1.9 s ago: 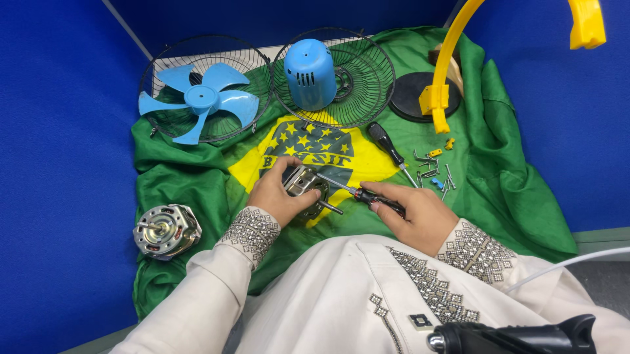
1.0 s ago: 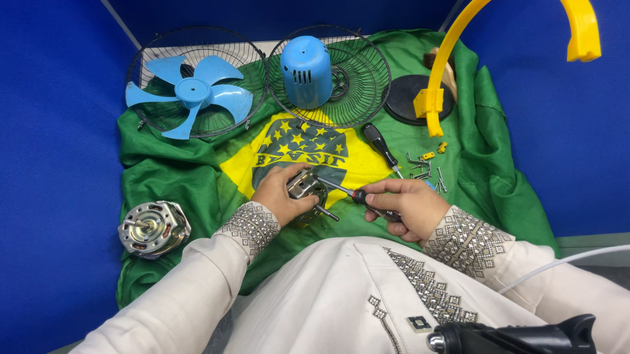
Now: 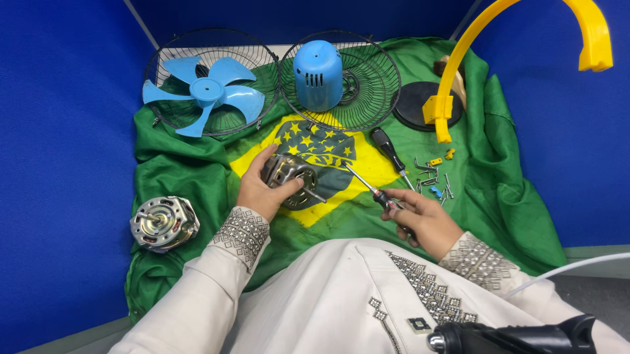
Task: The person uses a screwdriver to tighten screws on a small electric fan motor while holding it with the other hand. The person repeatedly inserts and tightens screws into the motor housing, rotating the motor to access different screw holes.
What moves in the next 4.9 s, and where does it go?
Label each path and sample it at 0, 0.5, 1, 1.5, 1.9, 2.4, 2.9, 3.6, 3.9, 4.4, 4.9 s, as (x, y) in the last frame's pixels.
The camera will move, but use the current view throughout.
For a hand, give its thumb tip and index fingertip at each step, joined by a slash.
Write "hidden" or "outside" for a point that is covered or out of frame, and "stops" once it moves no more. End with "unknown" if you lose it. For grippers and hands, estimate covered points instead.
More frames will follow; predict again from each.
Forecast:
small metal fan motor with shaft: (290, 179) (302, 173) (303, 182) (308, 188) (311, 181) (313, 181) (315, 179) (306, 179) (299, 182) (316, 188) (299, 190)
screwdriver with black, red and white patterned handle: (379, 196) (388, 195) (388, 194) (389, 193) (389, 194) (390, 194) (394, 195) (369, 188) stops
long silver screw: hidden hidden hidden hidden hidden hidden hidden hidden (447, 193) (435, 198) (358, 210)
left hand: (301, 185)/(278, 145) (315, 185)/(284, 153) (313, 198)/(285, 157) (324, 198)/(295, 163) (329, 190)/(297, 154) (337, 190)/(300, 155) (337, 197)/(297, 154) (324, 204)/(284, 155) (314, 205)/(279, 163) (342, 190)/(336, 169) (366, 215)/(362, 206)
right hand: (393, 213)/(383, 195) (401, 222)/(400, 195) (398, 228)/(404, 196) (397, 228)/(403, 196) (397, 227)/(403, 196) (396, 225)/(402, 194) (401, 229)/(411, 196) (451, 197)/(455, 193) (449, 197)/(452, 194) (432, 200)/(430, 196) (372, 207)/(372, 201)

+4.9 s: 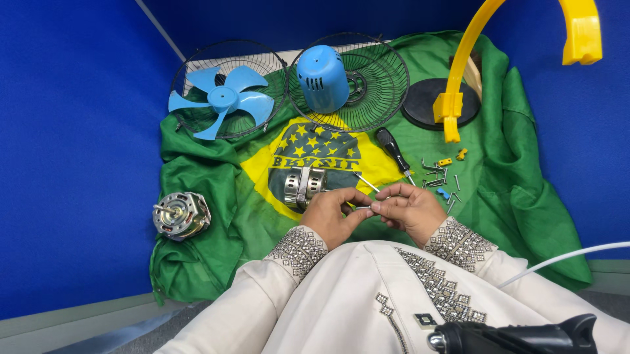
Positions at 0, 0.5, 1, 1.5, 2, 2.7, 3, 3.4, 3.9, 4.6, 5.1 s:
left hand: (369, 213)/(367, 204) (366, 209)/(365, 202) (361, 206)/(357, 200) stops
right hand: (379, 205)/(380, 199) (377, 204)/(373, 209) (375, 205)/(372, 202) (373, 210)/(370, 205) (373, 207)/(369, 207) (373, 208)/(371, 202) (372, 204)/(368, 209) (375, 202)/(369, 207) (371, 206)/(366, 209) (372, 208)/(370, 204) (371, 211)/(369, 205)

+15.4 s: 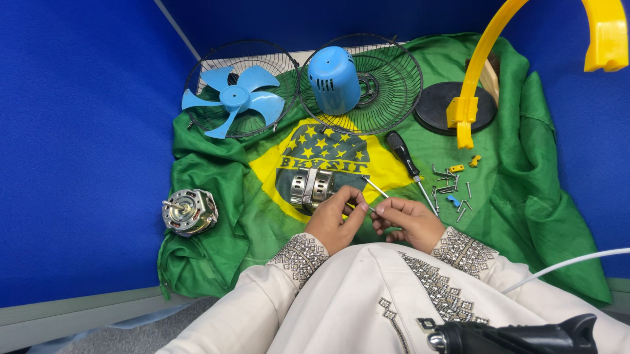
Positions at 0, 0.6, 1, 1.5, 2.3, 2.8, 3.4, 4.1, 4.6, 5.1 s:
right hand: (382, 209)/(375, 214) (382, 213)/(378, 211) (383, 213)/(378, 211) (379, 216)/(378, 212) (383, 210)/(378, 211) (378, 217)/(377, 211) (378, 217)/(378, 212) (379, 215)/(376, 213) (380, 213)/(376, 215) (374, 222)/(374, 217)

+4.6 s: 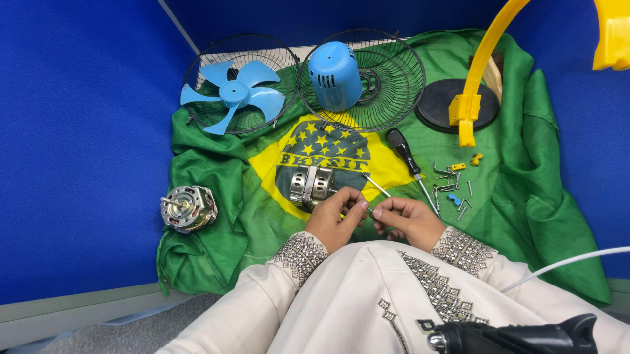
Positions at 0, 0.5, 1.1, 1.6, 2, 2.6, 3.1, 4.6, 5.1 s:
left hand: (365, 206)/(363, 205) (364, 206)/(358, 210) (362, 206)/(355, 232) (364, 206)/(356, 234) (364, 205)/(354, 235) (369, 208)/(367, 194) (363, 202)/(362, 207) (359, 198)/(357, 218) (355, 194)/(350, 214)
right hand: (379, 214)/(375, 215) (374, 223)/(374, 218) (373, 227)/(373, 221) (376, 216)/(370, 219) (375, 228)/(376, 220) (381, 215)/(381, 207) (378, 217)/(379, 207) (376, 206)/(370, 218) (374, 216)/(373, 218)

